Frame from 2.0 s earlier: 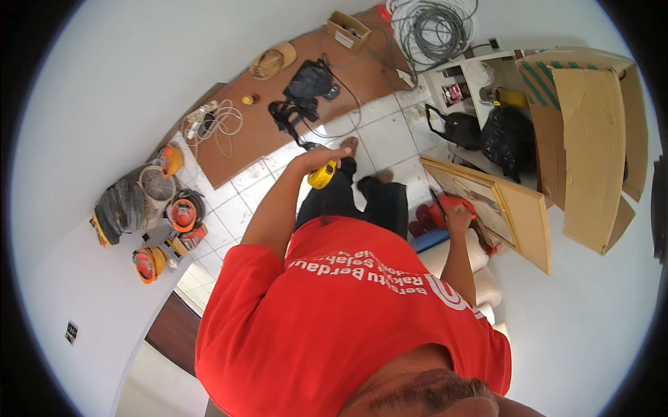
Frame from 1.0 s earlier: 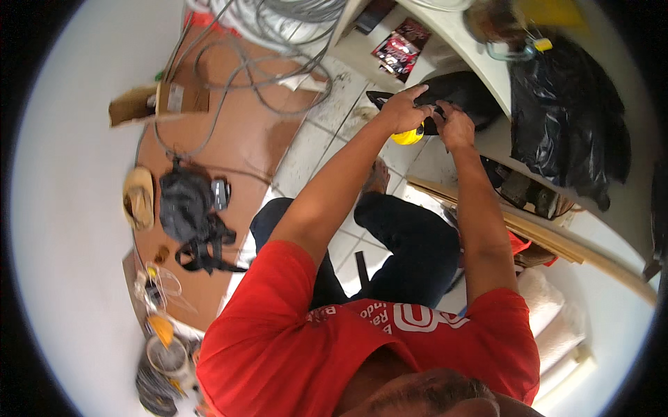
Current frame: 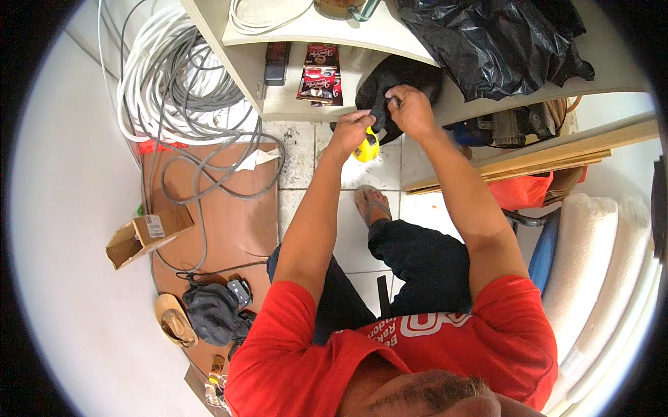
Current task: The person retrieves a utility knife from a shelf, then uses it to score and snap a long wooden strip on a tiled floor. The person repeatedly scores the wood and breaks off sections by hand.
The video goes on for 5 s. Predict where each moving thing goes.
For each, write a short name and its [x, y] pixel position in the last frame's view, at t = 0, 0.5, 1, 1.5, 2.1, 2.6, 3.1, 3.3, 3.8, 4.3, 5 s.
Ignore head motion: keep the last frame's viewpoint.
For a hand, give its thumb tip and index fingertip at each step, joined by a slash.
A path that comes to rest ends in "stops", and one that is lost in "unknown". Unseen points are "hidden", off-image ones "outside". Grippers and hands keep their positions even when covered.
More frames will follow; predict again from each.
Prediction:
yellow tape measure: [366, 147] [344, 150] hidden hidden [377, 149] [377, 148] [378, 150] [376, 153] [373, 156] [374, 155] [363, 157]
small black fabric bag: [395, 89] [382, 99] [396, 89] stops
left hand: [374, 118]/[370, 114] [356, 116]/[352, 120] [388, 117]/[383, 94] [389, 111]/[364, 82] [397, 124]/[378, 87] [399, 127]/[376, 84] [401, 131]/[382, 86] [399, 135]/[383, 90] stops
right hand: [392, 101]/[391, 93] [419, 71]/[421, 73] [407, 108]/[405, 103] [397, 97]/[388, 88] [420, 100]/[420, 91] [419, 89]/[416, 74] [420, 105]/[424, 95] [421, 101]/[427, 96] [414, 98]/[414, 90] [413, 96]/[412, 89] [394, 95]/[396, 94]

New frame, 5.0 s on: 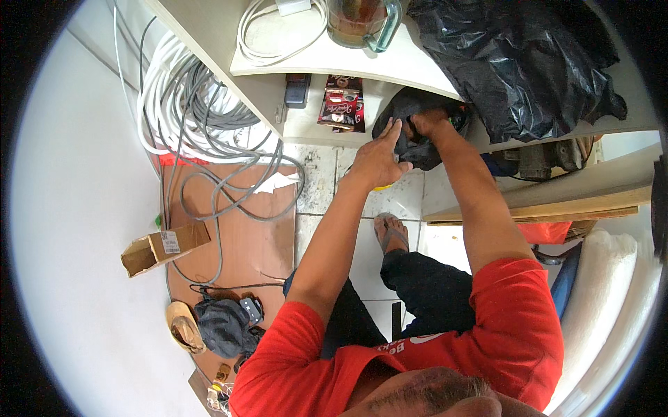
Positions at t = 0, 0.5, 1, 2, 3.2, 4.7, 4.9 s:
yellow tape measure: [380, 189] [373, 190] [375, 190] [368, 187] [366, 188] [403, 108] [400, 104]
small black fabric bag: [420, 120] [415, 121] [416, 121] [412, 126] [412, 125] [416, 144] [416, 139]
red and black utility knife: hidden hidden hidden [453, 116] [445, 92] [450, 141] [445, 131]
right hand: [414, 121]/[417, 119] [411, 126]/[411, 127] [427, 119]/[426, 117] [476, 101]/[476, 97] [448, 103]/[453, 97] stops

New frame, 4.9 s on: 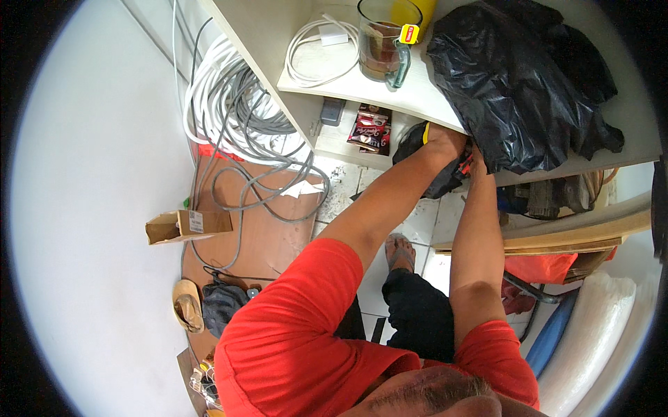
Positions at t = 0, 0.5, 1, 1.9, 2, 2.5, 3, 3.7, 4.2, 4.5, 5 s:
yellow tape measure: [426, 133] [418, 131] [384, 150] [281, 361] [288, 391] outside outside outside hidden hidden hidden
small black fabric bag: [438, 169] [435, 171] [441, 158] [435, 153] [435, 153] [435, 153] [435, 153] hidden hidden hidden hidden
red and black utility knife: [467, 165] [467, 157] [470, 144] [470, 231] [449, 259] [389, 361] [453, 279] outside hidden hidden hidden
left hand: [469, 128]/[469, 110] [462, 142]/[467, 127] [422, 167]/[421, 168] [289, 324]/[298, 333] [290, 359]/[303, 350] [365, 400]/[385, 388] outside outside unknown
right hand: [473, 135]/[479, 131] [474, 127]/[481, 125] [474, 117]/[483, 118] [448, 206]/[456, 214] [422, 229]/[430, 242] [364, 349]/[369, 344] [434, 294]/[426, 277] outside unknown

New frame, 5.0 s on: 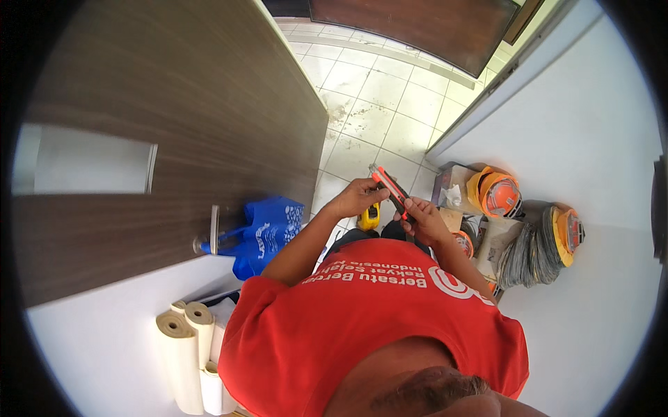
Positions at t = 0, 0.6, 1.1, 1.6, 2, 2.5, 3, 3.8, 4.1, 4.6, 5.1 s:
yellow tape measure: [369, 216] [377, 88] [382, 30] outside outside [320, 1] [277, 19] [228, 39] [221, 40] [219, 45] [231, 42]
red and black utility knife: [392, 192] [390, 69] [398, 26] outside outside outside outside outside outside outside outside
left hand: [387, 194]/[390, 190] [387, 75]/[390, 78] [395, 24]/[400, 28] outside/[401, 1] outside outside/[326, 1] [275, 14]/[280, 17] [232, 31]/[234, 37] [227, 30]/[224, 40] [225, 34]/[224, 45] [233, 34]/[231, 45]
right hand: [407, 199]/[398, 206] [405, 69]/[404, 83] [408, 25]/[409, 35] outside/[400, 4] outside outside outside outside outside outside outside/[264, 1]

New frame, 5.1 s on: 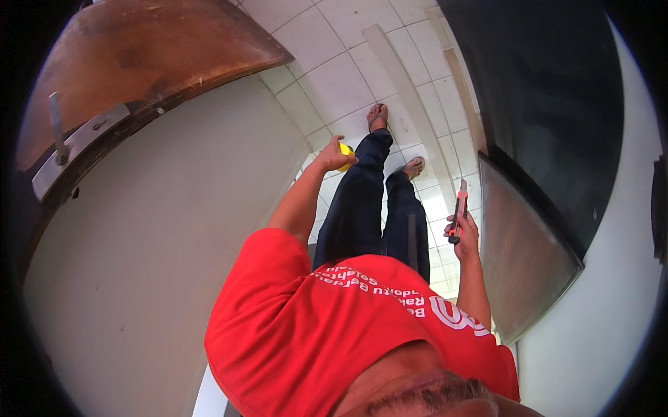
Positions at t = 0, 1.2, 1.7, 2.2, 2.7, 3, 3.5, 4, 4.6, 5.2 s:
yellow tape measure: [344, 156] [335, 99] stops
red and black utility knife: [459, 213] [431, 162] [449, 169] [408, 81] [382, 42] [381, 40] [380, 41] [388, 47] [397, 53] [394, 57]
left hand: [358, 160]/[341, 137] [361, 97]/[342, 81] [392, 74]/[377, 57] [385, 70]/[374, 49] stops
right hand: [459, 213]/[455, 212] [432, 162]/[429, 163] [449, 168]/[446, 171] [406, 86]/[409, 84] [381, 46]/[384, 39] [382, 45]/[384, 38] [381, 45]/[383, 37] [382, 40]/[385, 36] [392, 59]/[398, 54] [391, 64]/[397, 60]

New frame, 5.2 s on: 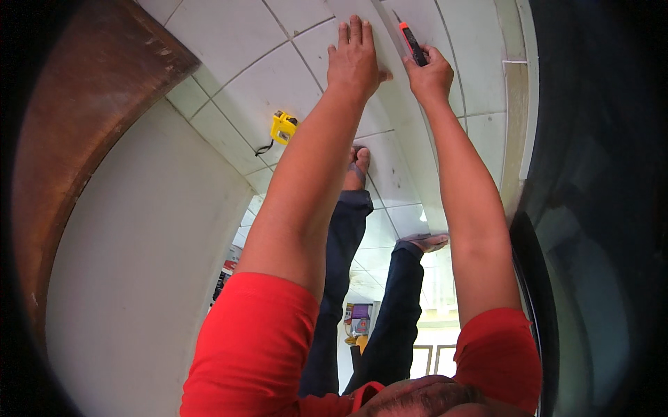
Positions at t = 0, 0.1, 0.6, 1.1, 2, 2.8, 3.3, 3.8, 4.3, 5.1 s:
red and black utility knife: [411, 43] [409, 42] [391, 16] [379, 4] [434, 134] [439, 167] [424, 98] [412, 79] [433, 147] [426, 129]
left hand: [387, 76]/[364, 22] [386, 77]/[363, 23] [387, 76]/[363, 22] [389, 75]/[368, 23] [383, 70]/[357, 15] [385, 89]/[364, 39] [413, 137]/[396, 90] stops
right hand: [403, 57]/[417, 49] [404, 57]/[417, 49] [389, 25]/[396, 16] [378, 13]/[389, 4] [434, 146]/[440, 130] [438, 181]/[445, 166] [422, 112]/[430, 97] [412, 91]/[418, 78] [432, 162]/[440, 147] [424, 144]/[432, 128]

